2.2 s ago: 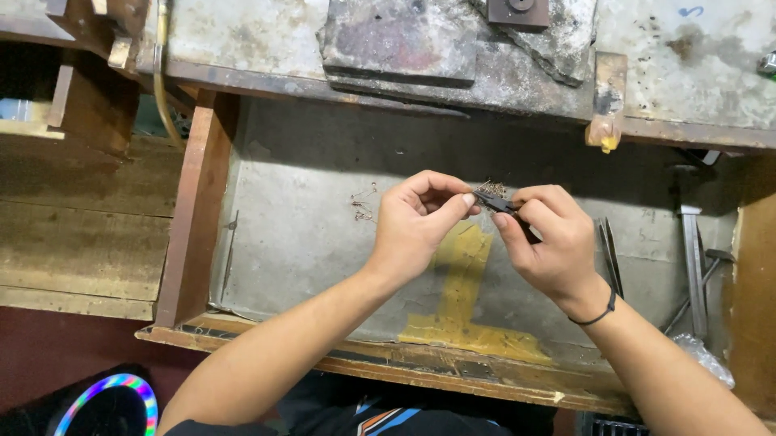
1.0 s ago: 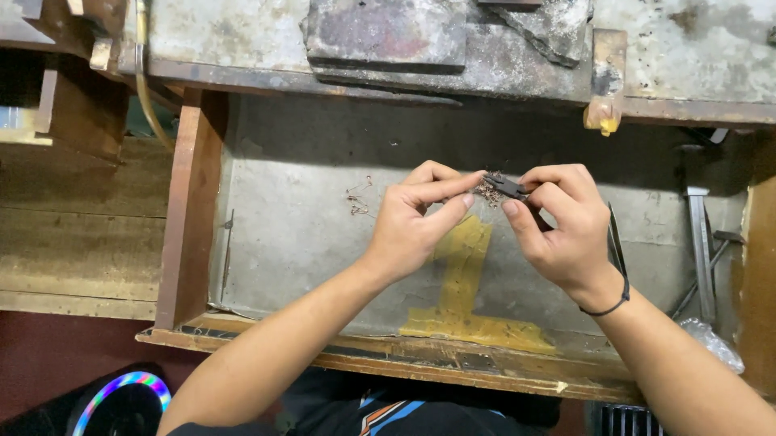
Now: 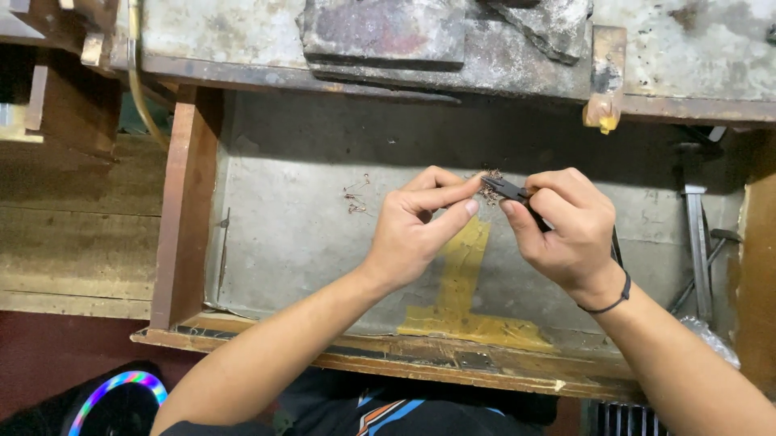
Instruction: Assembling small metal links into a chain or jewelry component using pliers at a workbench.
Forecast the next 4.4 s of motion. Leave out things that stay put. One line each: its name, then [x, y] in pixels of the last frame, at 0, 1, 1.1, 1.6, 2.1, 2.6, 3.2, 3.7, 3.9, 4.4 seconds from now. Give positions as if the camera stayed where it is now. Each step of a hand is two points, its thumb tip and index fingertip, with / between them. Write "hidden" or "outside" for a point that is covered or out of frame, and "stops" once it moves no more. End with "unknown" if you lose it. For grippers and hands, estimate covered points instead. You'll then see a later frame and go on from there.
small dark pliers with brown handles: [514, 193] [544, 175] [536, 181] [512, 191] [511, 191] [512, 190] [521, 193] [520, 199] [506, 203] [499, 200]
thin copper wire link: [484, 177] [486, 198] [487, 199] [482, 204] [482, 204] [483, 206] [488, 202] [488, 203] [477, 188] [485, 192]
left hand: [474, 204]/[479, 173] [479, 206]/[480, 184] [480, 203]/[484, 188] [477, 207]/[483, 191] [472, 204]/[480, 191] [477, 206]/[479, 195] [483, 201]/[486, 188] [486, 203]/[487, 186] [473, 190]/[471, 174] [483, 197]/[482, 179]
right hand: [509, 194]/[528, 215] [503, 195]/[507, 192] [494, 198]/[500, 195] [476, 210]/[484, 206] [477, 208]/[495, 221] [479, 206]/[501, 221] [483, 211]/[487, 204] [482, 212]/[488, 213] [492, 209]/[515, 236] [504, 204]/[517, 232]

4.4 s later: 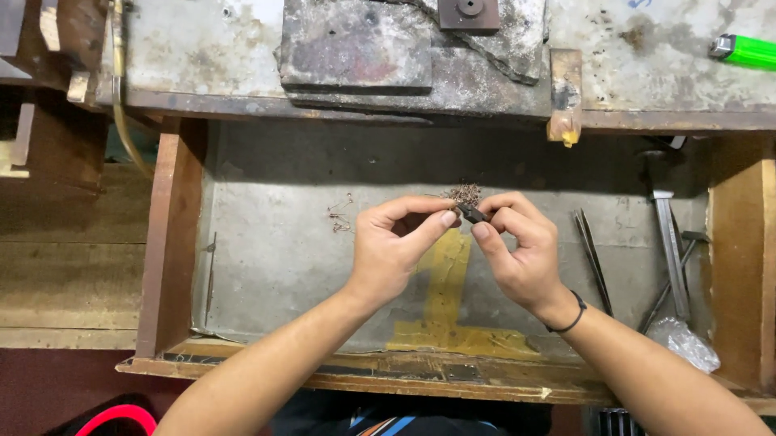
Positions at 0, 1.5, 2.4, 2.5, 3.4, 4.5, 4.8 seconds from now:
small dark pliers with brown handles: [474, 216] [470, 217] [467, 228] [466, 228] [474, 241] [473, 225] [474, 232]
right hand: [478, 219]/[494, 245] [475, 221]/[487, 255] [482, 237]/[490, 268] [486, 236]/[487, 268] [493, 240]/[450, 263] [476, 235]/[484, 259] [488, 235]/[463, 264]

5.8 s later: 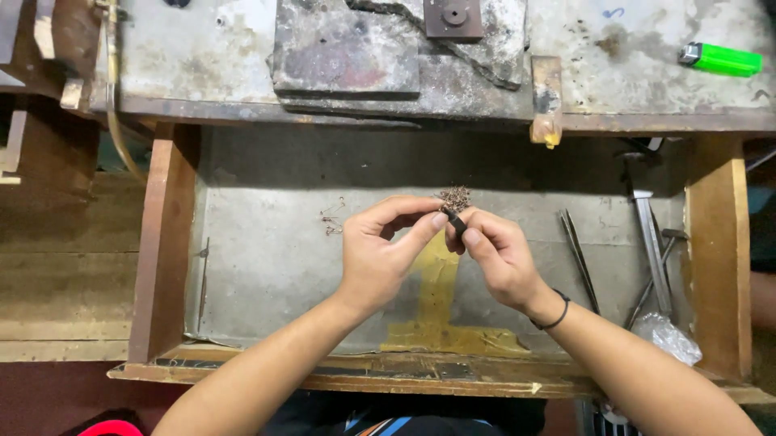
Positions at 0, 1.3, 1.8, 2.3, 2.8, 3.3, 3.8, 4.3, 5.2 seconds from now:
small dark pliers with brown handles: [457, 223] [468, 246] [473, 259] [479, 280] [487, 294] [490, 298] [478, 207] [493, 192] [485, 191]
thin copper wire link: [444, 210] [457, 229] [461, 245] [465, 270] [465, 285] [468, 292] [452, 219] hidden hidden
left hand: [442, 217]/[440, 203] [450, 232]/[456, 214] [453, 249]/[461, 232] [460, 273]/[471, 256] [461, 289]/[472, 273] [463, 295]/[473, 279] [448, 226]/[451, 212] [445, 221]/[452, 200] [333, 196]/[338, 190]
right hand: [465, 227]/[471, 260] [480, 245]/[491, 273] [484, 255]/[495, 284] [485, 274]/[508, 292] [490, 280]/[479, 315] [489, 281]/[519, 298] [478, 222]/[460, 228] [463, 220]/[477, 222] [480, 204]/[498, 219]

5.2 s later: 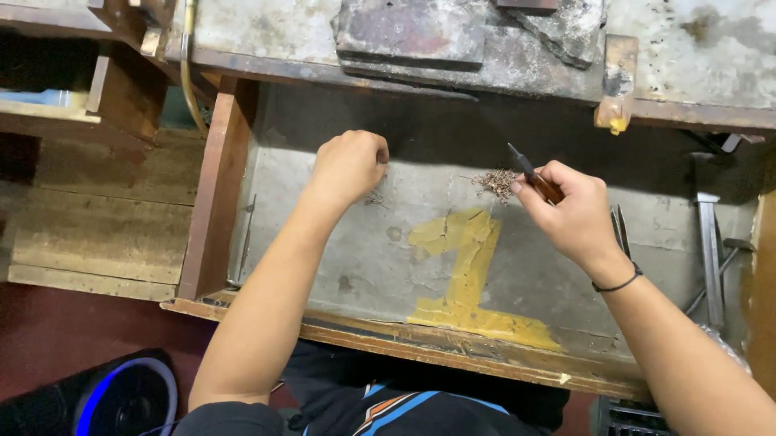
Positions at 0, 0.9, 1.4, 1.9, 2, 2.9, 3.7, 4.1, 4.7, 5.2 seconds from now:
small dark pliers with brown handles: [532, 174] [527, 182] [507, 191] [501, 198] [502, 198] [506, 192] [523, 178] [527, 171] [516, 159] [520, 167]
thin copper wire link: hidden hidden [482, 160] [482, 168] [482, 169] [483, 181] [494, 155] [494, 156] [490, 151] [468, 138]
left hand: [375, 166]/[382, 161] [380, 162]/[392, 159] [473, 171]/[481, 139] [476, 177]/[502, 153] [477, 178]/[505, 155] [482, 185]/[488, 169] [483, 168]/[482, 156] [481, 164]/[481, 155] [479, 164]/[478, 154] [462, 152]/[460, 144]
right hand: [525, 188]/[542, 204] [519, 191]/[532, 204] [513, 192]/[524, 225] [508, 200]/[519, 235] [510, 201]/[523, 239] [511, 197]/[530, 222] [521, 184]/[540, 204] [526, 179]/[554, 196] [520, 167]/[547, 176] [518, 176]/[541, 190]

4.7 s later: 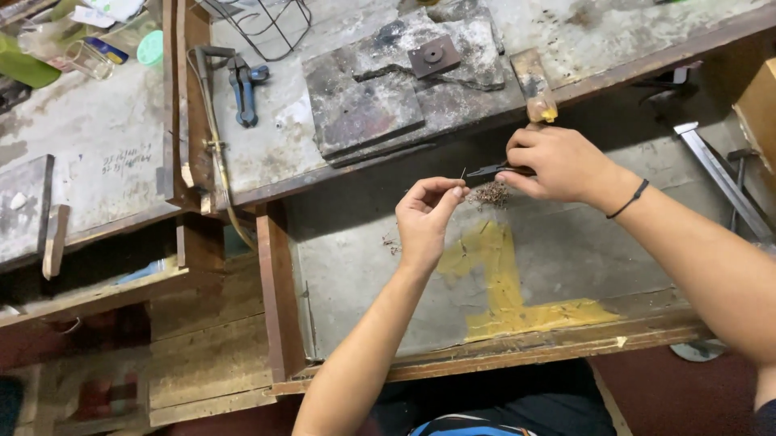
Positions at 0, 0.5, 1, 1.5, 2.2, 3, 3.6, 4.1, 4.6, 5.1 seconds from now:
small dark pliers with brown handles: [495, 171] [500, 175] [498, 189] [494, 192] [490, 190] [499, 181] stops
thin copper wire link: [463, 176] [445, 173] [461, 178] [468, 182] [465, 185] [469, 190] [474, 183] stops
left hand: [459, 189]/[456, 181] [445, 184]/[441, 179] [461, 190]/[456, 184] [468, 195]/[463, 188] [463, 195]/[460, 188] [467, 195]/[461, 188] [476, 196]/[471, 181] [472, 196]/[465, 178] [472, 195]/[465, 176] [478, 201]/[465, 177]
right hand: [500, 175]/[527, 172] [500, 183]/[526, 186] [506, 192]/[533, 205] [498, 197]/[524, 208] [491, 194]/[519, 202] [500, 185]/[525, 194] [500, 187]/[524, 200] [499, 185]/[519, 198] [502, 186]/[524, 200] [499, 181]/[522, 192]

